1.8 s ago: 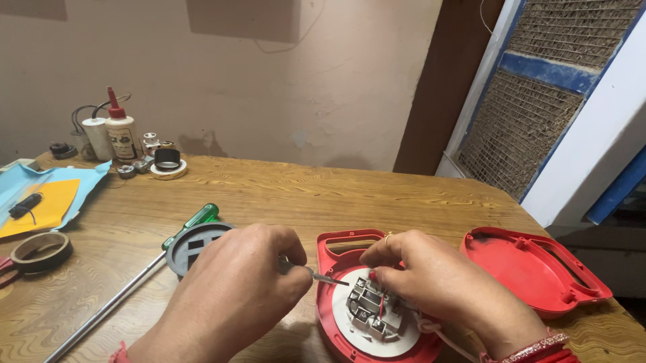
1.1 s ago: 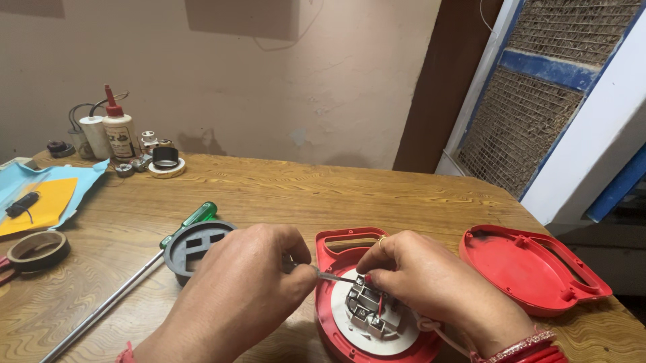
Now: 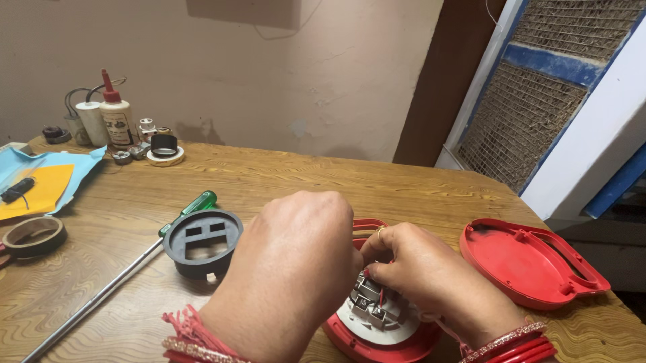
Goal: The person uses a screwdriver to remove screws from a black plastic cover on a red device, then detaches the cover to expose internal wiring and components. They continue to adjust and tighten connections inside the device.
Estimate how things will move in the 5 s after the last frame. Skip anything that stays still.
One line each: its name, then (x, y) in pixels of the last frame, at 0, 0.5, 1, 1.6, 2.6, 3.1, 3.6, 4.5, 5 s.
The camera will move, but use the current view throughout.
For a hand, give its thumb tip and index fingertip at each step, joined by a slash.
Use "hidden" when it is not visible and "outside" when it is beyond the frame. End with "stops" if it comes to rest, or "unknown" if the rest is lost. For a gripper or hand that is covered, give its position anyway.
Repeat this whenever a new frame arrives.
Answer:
small clear-handled tester screwdriver: (334, 265) (332, 263) (334, 264) (339, 267) (327, 278) (320, 280) (323, 268) (317, 269) (302, 224)
left hand: (345, 252)/(323, 251) (321, 252)/(310, 248) (322, 262)/(304, 259) (330, 262)/(308, 260) (321, 282)/(309, 274) (317, 286)/(303, 278) (325, 273)/(314, 263) (312, 273)/(299, 263) (300, 228)/(294, 217)
right hand: (362, 268)/(359, 266) (366, 271)/(364, 267) (364, 269)/(361, 265) (363, 270)/(359, 268) (362, 270)/(360, 267) (367, 270)/(365, 269) (365, 271)/(362, 267) (362, 267)/(360, 263) (368, 231)/(366, 228)

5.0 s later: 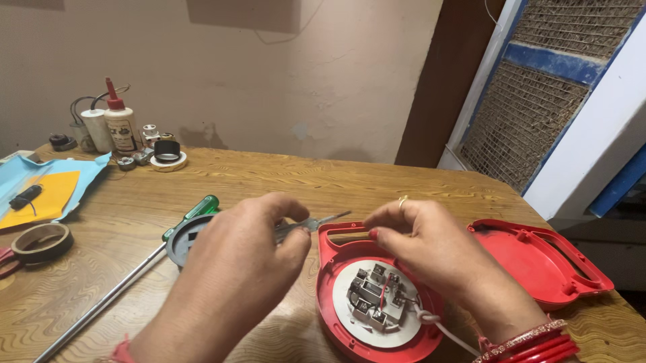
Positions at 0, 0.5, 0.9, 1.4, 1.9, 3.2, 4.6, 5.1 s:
small clear-handled tester screwdriver: (303, 226) (330, 210) (420, 182) (400, 202) (395, 205) (399, 214) (383, 208) (395, 219)
left hand: (301, 230)/(295, 219) (345, 217)/(324, 187) (332, 244)/(319, 222) (323, 271)/(323, 258) (326, 272)/(326, 262) (327, 264)/(330, 254) (332, 260)/(338, 245) (334, 260)/(338, 246)
right hand: (370, 233)/(367, 229) (352, 233)/(333, 216) (410, 192)/(408, 184) (390, 208)/(392, 208) (386, 212)/(385, 203) (392, 210)/(397, 199) (380, 219)/(379, 196) (390, 218)/(391, 216)

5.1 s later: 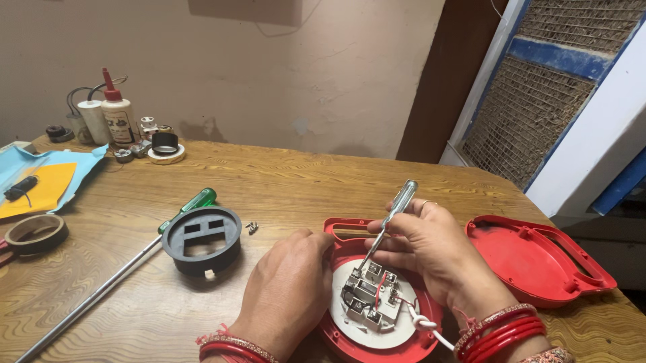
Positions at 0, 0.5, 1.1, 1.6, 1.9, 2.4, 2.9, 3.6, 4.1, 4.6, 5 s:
small clear-handled tester screwdriver: (392, 216) (378, 206) (382, 207) (380, 206) (378, 206) (379, 206) (379, 206) (394, 190) (336, 203) (310, 197) (280, 217)
left hand: (330, 256)/(334, 242) (328, 255)/(334, 241) (327, 255)/(333, 240) (330, 253)/(331, 241) (348, 276)/(333, 234) (357, 332)/(337, 280) (357, 333)/(336, 282) (360, 329)/(340, 276) (344, 215)/(344, 211) (317, 194)/(317, 196) (281, 198)/(281, 210)
right hand: (387, 214)/(388, 212) (374, 215)/(372, 201) (377, 208)/(379, 202) (374, 210)/(376, 203) (372, 211)/(372, 204) (373, 211)/(372, 208) (373, 210)/(372, 208) (390, 197)/(386, 186) (354, 222)/(338, 204) (352, 228)/(339, 204) (353, 270)/(356, 266)

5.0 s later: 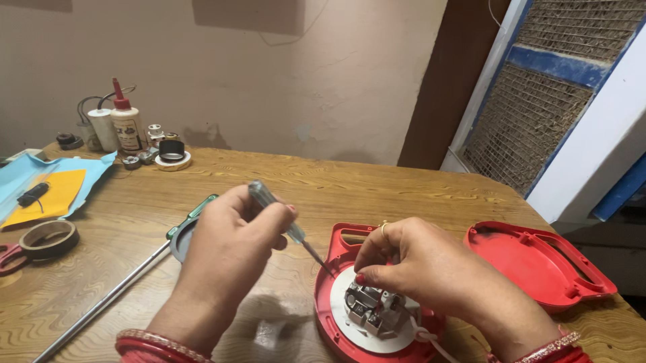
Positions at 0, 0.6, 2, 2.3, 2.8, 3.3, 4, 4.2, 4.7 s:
small clear-handled tester screwdriver: (287, 223) (305, 238) (310, 244) (302, 248) (316, 241) stops
left hand: (288, 204)/(287, 216) (309, 222)/(301, 238) (308, 237)/(311, 234) (293, 226)/(300, 235) (316, 236)/(317, 237) (313, 234)/(310, 235) (309, 235)/(310, 239) (323, 236)/(315, 239) (315, 237)/(315, 236)
right hand: (358, 276)/(362, 271) (366, 286)/(363, 277) stops

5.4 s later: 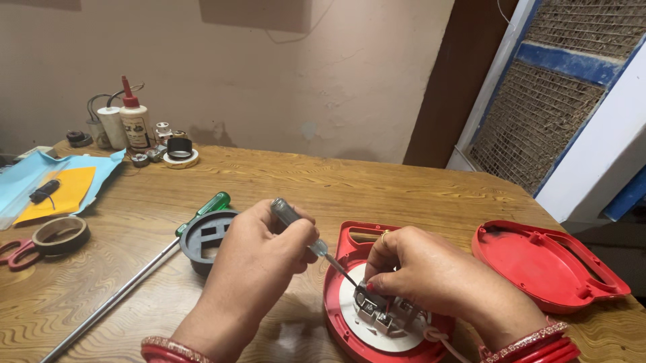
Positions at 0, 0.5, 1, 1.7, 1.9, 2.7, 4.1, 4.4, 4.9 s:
small clear-handled tester screwdriver: (312, 239) (325, 212) (391, 207) (409, 224) (412, 231) (421, 255) (408, 227) (371, 255) (344, 248)
left hand: (311, 221)/(309, 232) (337, 213)/(323, 194) (340, 234)/(332, 229) (343, 271)/(342, 259) (349, 275)/(344, 266) (343, 281)/(342, 268) (321, 209)/(317, 174) (355, 266)/(356, 241) (309, 250)/(310, 234)
right hand: (369, 285)/(370, 278) (356, 244)/(337, 221) (388, 231)/(382, 217) (395, 246)/(391, 240) (398, 253)/(397, 243) (401, 274)/(406, 257) (399, 240)/(374, 216) (364, 270)/(362, 263) (350, 262)/(353, 244)

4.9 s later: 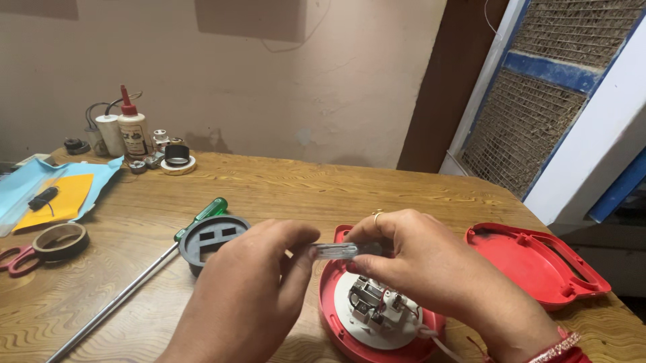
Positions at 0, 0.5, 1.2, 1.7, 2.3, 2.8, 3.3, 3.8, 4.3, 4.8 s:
small clear-handled tester screwdriver: (343, 251) (323, 257) (312, 257) (322, 268) (333, 273) (340, 291) (332, 285) (313, 278) (318, 286) (309, 314)
left hand: (310, 253)/(310, 239) (314, 265)/(305, 256) (314, 260)/(304, 252) (330, 275)/(315, 260) (340, 287)/(323, 268) (342, 310)/(326, 289) (337, 295)/(315, 280) (316, 283)/(297, 271) (328, 293)/(307, 277) (292, 331)/(278, 310)
right hand: (349, 265)/(352, 248) (344, 258)/(341, 244) (379, 266)/(382, 249) (375, 267)/(374, 260) (375, 271)/(372, 267) stops

